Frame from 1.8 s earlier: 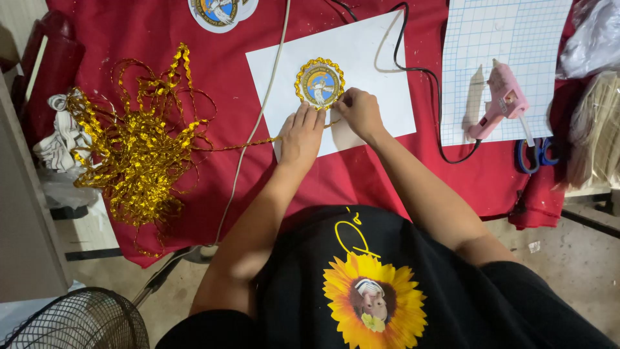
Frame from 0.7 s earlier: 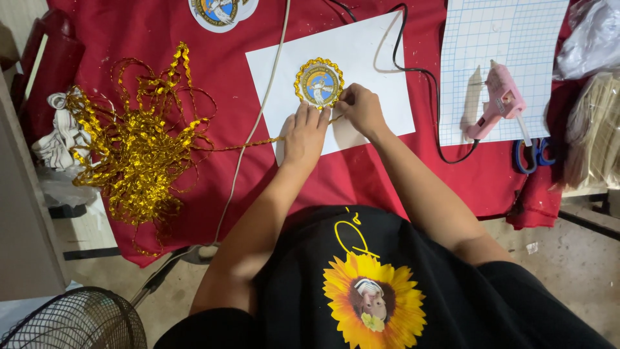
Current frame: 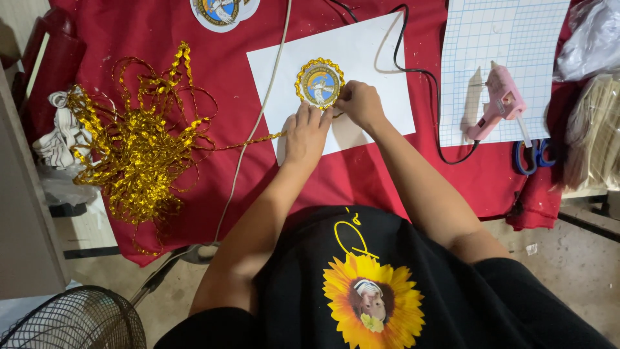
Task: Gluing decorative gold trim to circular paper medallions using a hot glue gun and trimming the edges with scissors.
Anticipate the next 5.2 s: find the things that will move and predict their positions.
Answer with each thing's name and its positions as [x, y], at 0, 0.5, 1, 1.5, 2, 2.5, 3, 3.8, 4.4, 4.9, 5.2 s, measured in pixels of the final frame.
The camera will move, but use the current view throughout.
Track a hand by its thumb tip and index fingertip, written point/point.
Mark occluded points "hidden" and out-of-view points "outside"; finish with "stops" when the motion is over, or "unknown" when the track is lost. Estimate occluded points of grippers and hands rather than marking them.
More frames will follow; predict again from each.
gold-trimmed round paper medallion: [320, 83] [320, 83] [319, 82] [319, 84] [318, 83] [317, 85] [299, 79] [338, 78] [362, 117] [371, 116] [374, 102]
strand of gold trim: [254, 141] [254, 140] [254, 139] [253, 138] [253, 135] [251, 137] [243, 121] [240, 129] [246, 139] [253, 136] [258, 132]
left hand: [321, 125]/[329, 107] [320, 127]/[328, 108] [319, 127]/[326, 108] [316, 127]/[320, 110] [317, 125]/[320, 108] [313, 121]/[316, 110] [302, 87]/[284, 54] [307, 80]/[303, 73] [330, 117]/[314, 111] [333, 118]/[326, 104] [337, 123]/[330, 105]
right hand: [338, 102]/[345, 100] [336, 103]/[344, 100] [333, 103]/[343, 95] [334, 103]/[342, 99] [333, 100]/[342, 93] [352, 104]/[350, 104] [417, 95]/[412, 104] [452, 94]/[443, 113] [447, 84]/[440, 94] [430, 114]/[418, 100] [411, 109]/[409, 108]

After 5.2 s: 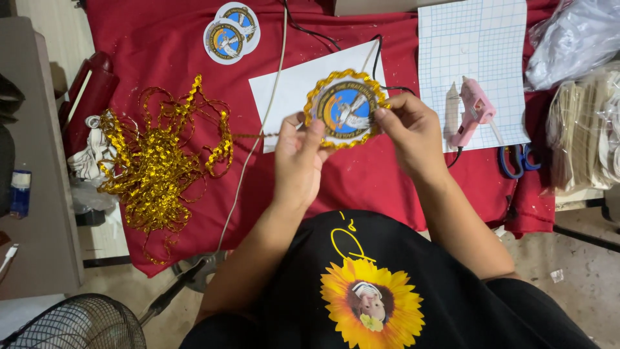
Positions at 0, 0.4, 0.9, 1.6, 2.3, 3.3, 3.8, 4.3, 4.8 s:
gold-trimmed round paper medallion: [347, 109] [348, 108] [339, 102] [337, 99] [340, 97] [314, 99] [299, 101] [320, 108] [331, 108]
strand of gold trim: [256, 136] [269, 135] [265, 135] [267, 133] [265, 129] [254, 138] [249, 138] [263, 136] [265, 133]
left hand: [316, 124]/[312, 113] [334, 138]/[336, 136] [326, 137]/[325, 138] [330, 136]/[330, 132] [337, 138]/[333, 133] [310, 136]/[307, 131] [297, 134]/[296, 131] [313, 141]/[313, 140] [325, 141]/[326, 139]
right hand: [379, 114]/[379, 114] [383, 112]/[381, 109] [470, 92]/[462, 115] [386, 137]/[388, 134] [394, 127]/[394, 107] [463, 66]/[457, 74] [572, 78]/[563, 85] [423, 104]/[416, 118] [386, 131]/[380, 145]

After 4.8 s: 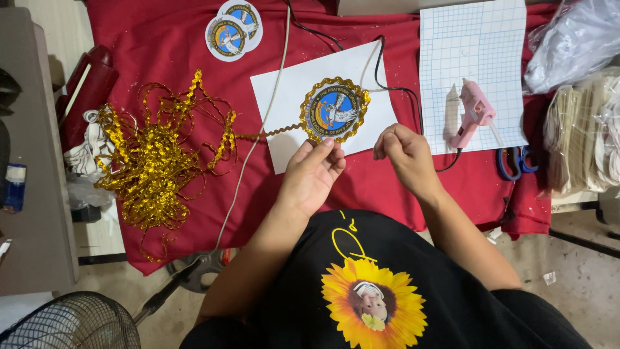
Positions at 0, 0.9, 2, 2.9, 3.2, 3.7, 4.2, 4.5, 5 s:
gold-trimmed round paper medallion: [333, 111] [338, 106] [333, 103] [352, 107] [341, 98] [409, 112] [412, 117] [392, 115] [411, 89]
strand of gold trim: [267, 134] [268, 132] [266, 134] [259, 142] [273, 147] [301, 150] [321, 147] [313, 149] [301, 135]
blue-handled scissors: [515, 157] [515, 157] [515, 157] [515, 157] [515, 157] [515, 157] [511, 155] [548, 158] [505, 162]
left hand: [327, 143]/[328, 141] [335, 144]/[333, 137] [329, 143]/[324, 133] [329, 135]/[322, 126] [357, 136]/[307, 97] [377, 128]/[385, 110] [386, 128]/[396, 117] [370, 132]/[377, 118] [371, 132]/[388, 102]
right hand: [388, 134]/[381, 148] [403, 120]/[392, 126] [410, 123]/[402, 136] [372, 135]/[384, 107] [369, 127]/[368, 119] [404, 140]/[401, 131] [502, 166]/[529, 147] [534, 181]/[548, 167] [485, 182]/[503, 180]

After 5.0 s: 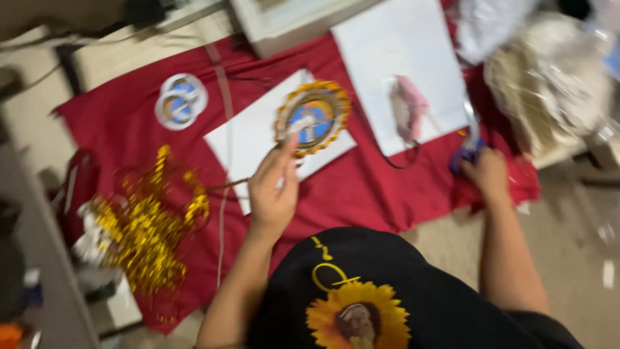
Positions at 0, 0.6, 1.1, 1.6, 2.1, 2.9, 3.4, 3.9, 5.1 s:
gold-trimmed round paper medallion: [312, 118] [199, 125] [217, 123] [193, 116] [217, 120] [222, 121] [216, 128] [217, 123] [232, 125]
strand of gold trim: [225, 185] [154, 229] [152, 225] [156, 220] [178, 199] [188, 192] [186, 191] [187, 191] [192, 190]
blue-handled scissors: [472, 141] [482, 172] [296, 221] [288, 189] [298, 156] [298, 147] [296, 141] [297, 140] [306, 141]
left hand: [292, 163]/[294, 136] [212, 185]/[191, 156] [206, 168]/[189, 154] [209, 160]/[191, 147] [231, 159]/[219, 144] [233, 160]/[251, 154] [242, 165]/[255, 150] [239, 160]/[252, 149] [249, 164]/[265, 156]
right hand: [462, 164]/[478, 158] [487, 194]/[482, 158] [306, 266]/[302, 232] [285, 230]/[280, 187] [302, 186]/[308, 151] [329, 173]/[318, 133] [335, 170]/[323, 133] [343, 165]/[325, 137] [353, 167]/[335, 136]

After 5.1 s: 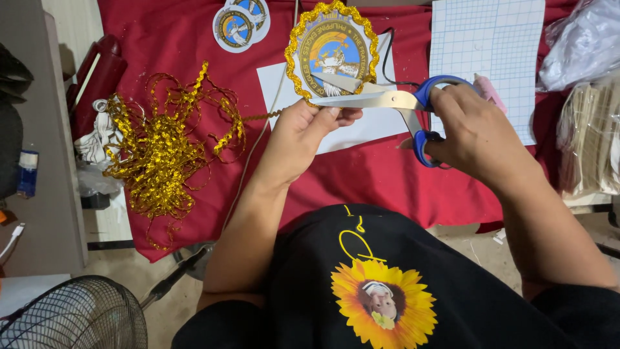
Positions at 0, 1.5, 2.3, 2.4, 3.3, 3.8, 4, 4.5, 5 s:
gold-trimmed round paper medallion: [332, 54] [364, 81] [370, 94] [379, 82] [331, 127] [336, 129] stops
strand of gold trim: [262, 116] [290, 117] stops
blue-handled scissors: [399, 100] [411, 183] stops
pink hot glue gun: [488, 93] hidden hidden hidden [479, 106] [395, 134] [378, 143] [377, 140] [368, 138]
left hand: [335, 106]/[353, 102] [361, 120]/[364, 117] [362, 119]/[358, 101] [357, 116]/[338, 80] [320, 143]/[318, 130] [325, 153]/[334, 145] stops
right hand: [434, 143]/[434, 103] [393, 121]/[393, 117] [412, 129]/[405, 142] [414, 136]/[408, 144] [475, 121]/[481, 125] [399, 147]/[392, 145] [380, 152]/[376, 153] [378, 148]/[374, 152] [369, 148]/[372, 157]

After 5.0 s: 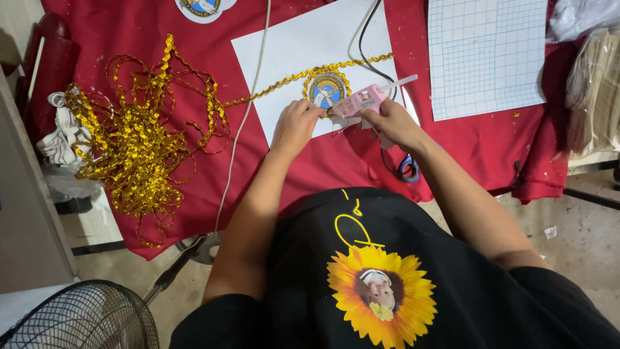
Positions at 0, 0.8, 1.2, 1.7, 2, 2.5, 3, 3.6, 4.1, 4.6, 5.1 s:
pink hot glue gun: [362, 103] [360, 103] [358, 104] [369, 107] [398, 104] [406, 102] [408, 104] [484, 68] [490, 76] stops
left hand: [316, 116]/[321, 113] [317, 118]/[321, 115] [317, 118]/[321, 114] [310, 127]/[323, 115] [311, 130]/[323, 115] [310, 127]/[323, 114] [314, 123]/[309, 111] [324, 112]/[317, 103] [336, 119]/[331, 107] [351, 130]/[346, 119] [347, 118]/[331, 102]
right hand: [363, 112]/[366, 122] [361, 111]/[360, 117] [360, 113]/[364, 116] [370, 119]/[372, 122] [401, 112]/[390, 116] [410, 111]/[397, 115] [412, 111]/[398, 115] [465, 81]/[474, 81] [447, 138]/[448, 132] [350, 118]/[345, 119] [354, 114]/[343, 117]

